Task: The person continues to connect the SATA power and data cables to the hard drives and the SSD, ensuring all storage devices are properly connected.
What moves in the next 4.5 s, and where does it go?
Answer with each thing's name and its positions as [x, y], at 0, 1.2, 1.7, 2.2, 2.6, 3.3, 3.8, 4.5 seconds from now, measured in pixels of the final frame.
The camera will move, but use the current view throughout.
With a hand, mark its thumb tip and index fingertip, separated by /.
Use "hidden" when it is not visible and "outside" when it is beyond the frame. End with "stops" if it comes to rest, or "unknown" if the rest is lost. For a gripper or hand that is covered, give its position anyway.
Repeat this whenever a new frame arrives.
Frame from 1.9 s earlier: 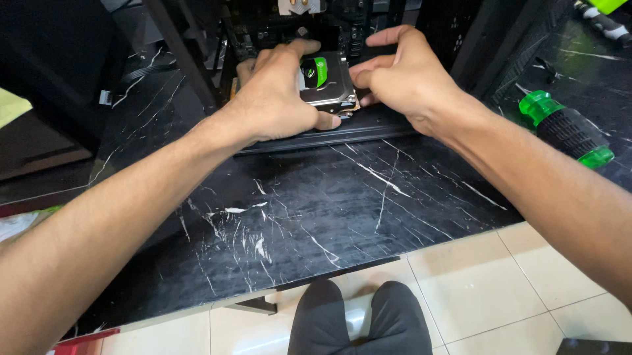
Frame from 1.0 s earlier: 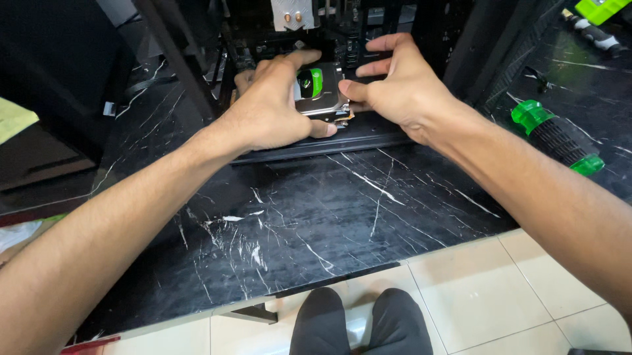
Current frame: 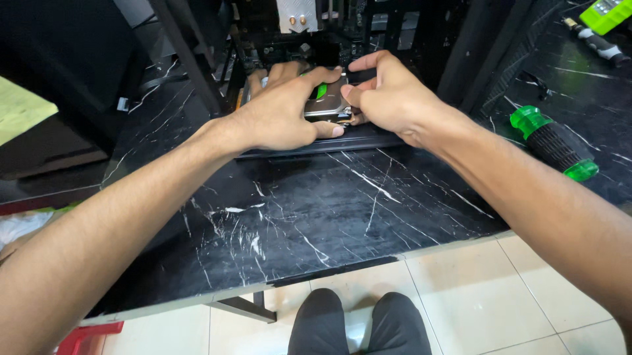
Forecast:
hard drive with green label: [316, 101] [309, 94] [287, 83] stops
left hand: [343, 138]/[340, 80] [305, 138]/[326, 70] [320, 125]/[361, 70] [437, 202]/[461, 168] outside outside outside outside
right hand: [346, 96]/[353, 74] [344, 96]/[346, 73] [430, 108]/[403, 93] [455, 214]/[457, 191] outside outside outside outside

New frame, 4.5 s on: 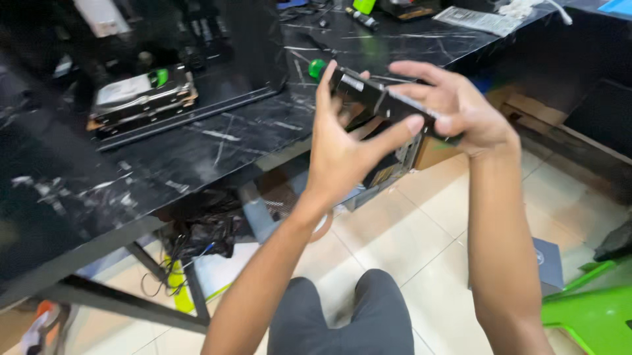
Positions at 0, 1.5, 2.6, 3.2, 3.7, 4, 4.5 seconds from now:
hard drive with blue label: [393, 105] [139, 76] [365, 82] [394, 43] [388, 44] [387, 44] [378, 48]
silver printed anti-static bag: [476, 20] [476, 20] [476, 20] [461, 12] [444, 19] [456, 25] [361, 93]
left hand: [410, 129]/[339, 69] [119, 146]/[119, 83] [366, 127]/[349, 31] [402, 72]/[371, 12] [399, 68]/[365, 24] [394, 66]/[366, 16] [353, 150]/[349, 46]
right hand: [437, 133]/[392, 74] [154, 117]/[160, 57] [374, 132]/[379, 55] [443, 22]/[467, 8] [433, 29]/[457, 19] [444, 47]/[476, 17] [372, 81]/[352, 60]

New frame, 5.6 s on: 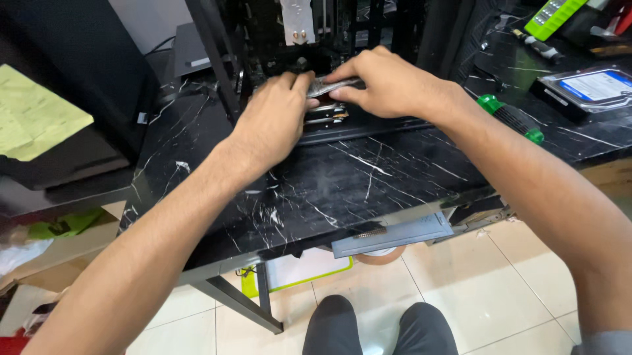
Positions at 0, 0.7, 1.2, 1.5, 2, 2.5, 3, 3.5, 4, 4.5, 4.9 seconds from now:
silver printed anti-static bag: [321, 87] [306, 89] [306, 93] [305, 94] [302, 94] [303, 95] [301, 95] [307, 91] [302, 94] [302, 94] [318, 91]
left hand: [313, 109]/[311, 81] [307, 112]/[301, 91] [318, 119]/[301, 94] [320, 127]/[301, 93] [297, 129]/[299, 87] [296, 131]/[303, 91] [293, 134]/[302, 92] [304, 130]/[306, 91] [441, 153]/[446, 119] [440, 151]/[426, 123] [324, 153]/[287, 80]
right hand: [335, 99]/[325, 84] [345, 96]/[332, 81] [342, 94]/[330, 86] [317, 111]/[317, 81] [308, 138]/[302, 77] [310, 139]/[300, 76] [312, 141]/[299, 78] [358, 97]/[340, 70] [451, 115]/[453, 96] [513, 177]/[501, 146] [330, 148]/[325, 74]

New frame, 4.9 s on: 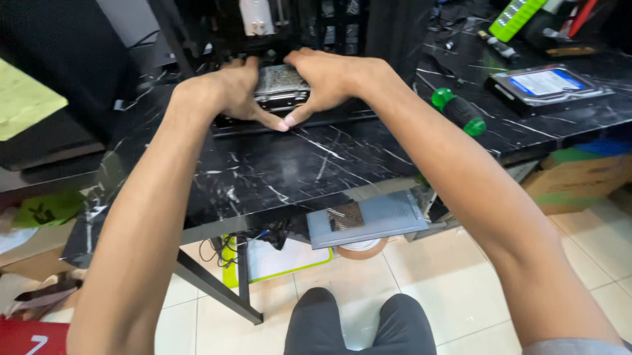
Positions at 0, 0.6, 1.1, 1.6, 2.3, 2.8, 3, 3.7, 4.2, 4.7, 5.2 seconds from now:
hard drive with green label: [280, 100] [268, 95] [261, 98] [386, 96] [547, 93] [567, 94] [571, 85] [561, 79] [555, 75] stops
silver printed anti-static bag: [276, 80] [267, 77] [272, 67] [431, 108] [581, 65] [580, 67] [579, 65] [550, 57] stops
flat orange packet: hidden hidden hidden hidden [493, 96] [495, 94] [492, 89] [481, 73] stops
left hand: [284, 140]/[253, 71] [280, 126]/[250, 82] [282, 125]/[258, 63] [427, 187]/[400, 81] [575, 115]/[552, 48] [568, 119]/[542, 68] [563, 111]/[542, 66] [518, 114]/[508, 95] [320, 152]/[291, 119] [314, 156]/[288, 118] [329, 122]/[296, 59]
right hand: [289, 135]/[288, 66] [292, 116]/[288, 66] [271, 100]/[271, 67] [421, 163]/[441, 75] [582, 88]/[596, 55] [583, 86]/[602, 54] [582, 75]/[607, 51] [553, 109]/[586, 91] [338, 151]/[351, 114] [338, 154]/[341, 114] [321, 107]/[311, 65]

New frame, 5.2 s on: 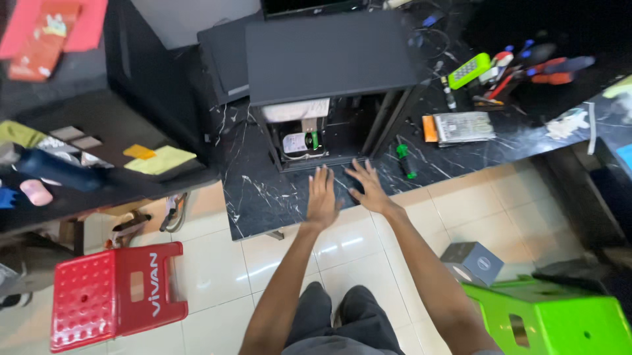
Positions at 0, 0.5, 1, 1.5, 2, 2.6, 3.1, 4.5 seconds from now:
black computer case: [331, 84] [331, 84] [317, 72] [298, 89] [296, 81] [352, 58] stops
black power cable with white connector: hidden hidden hidden hidden [352, 144] [352, 144] [376, 126] [368, 130]
black flat cable bundle: hidden hidden hidden hidden [354, 91] [353, 100] [375, 50] [385, 34]
left hand: [349, 204]/[335, 172] [331, 121]/[326, 120] [349, 85]/[348, 93] [273, 91]/[278, 97] [265, 71]/[247, 76] [388, 130]/[364, 150] [390, 96]/[384, 96] [395, 89]/[385, 92]
right hand: [345, 193]/[340, 168] [446, 97]/[448, 84] [392, 12]/[389, 14] [383, 83]/[400, 75] [369, 77]/[368, 90] [354, 108]/[355, 110] [387, 53]/[381, 59] [395, 43]/[390, 42]

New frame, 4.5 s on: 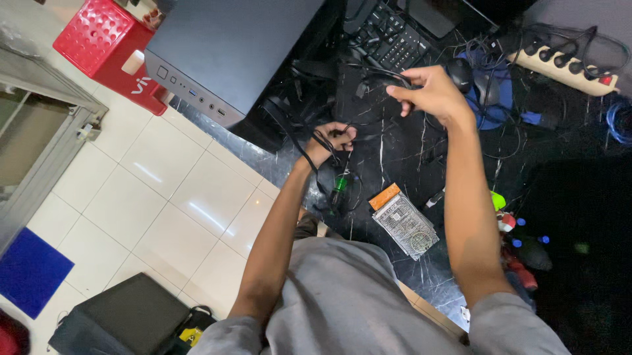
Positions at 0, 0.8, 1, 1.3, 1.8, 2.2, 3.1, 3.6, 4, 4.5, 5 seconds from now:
black power cable with white connector: [321, 140] [322, 136] [322, 135] [328, 141] [323, 153] [322, 159] [310, 169] [327, 182] [340, 164] [333, 159] [343, 163]
black flat cable bundle: [385, 79] [378, 84] [352, 97] [352, 97] [352, 97] [352, 97] [352, 97] [352, 97] [352, 97] [335, 69] [320, 73]
left hand: [362, 136]/[359, 129] [354, 112]/[347, 113] [359, 116]/[352, 115] [356, 109]/[353, 113] [326, 136]/[335, 142] [316, 162]/[313, 155] [320, 173]/[319, 166] [355, 188]/[350, 188] [365, 169]/[365, 164] [352, 171]/[354, 161] [365, 164]/[356, 152]
right hand: [392, 98]/[394, 93] [393, 99]/[397, 80] [374, 110]/[380, 107] [342, 169]/[335, 146] [350, 162]/[347, 157] [352, 153]/[337, 146] [368, 128]/[351, 136] [355, 143]/[348, 146] [354, 143]/[348, 132] [339, 80]/[334, 65] [354, 97]/[349, 89]

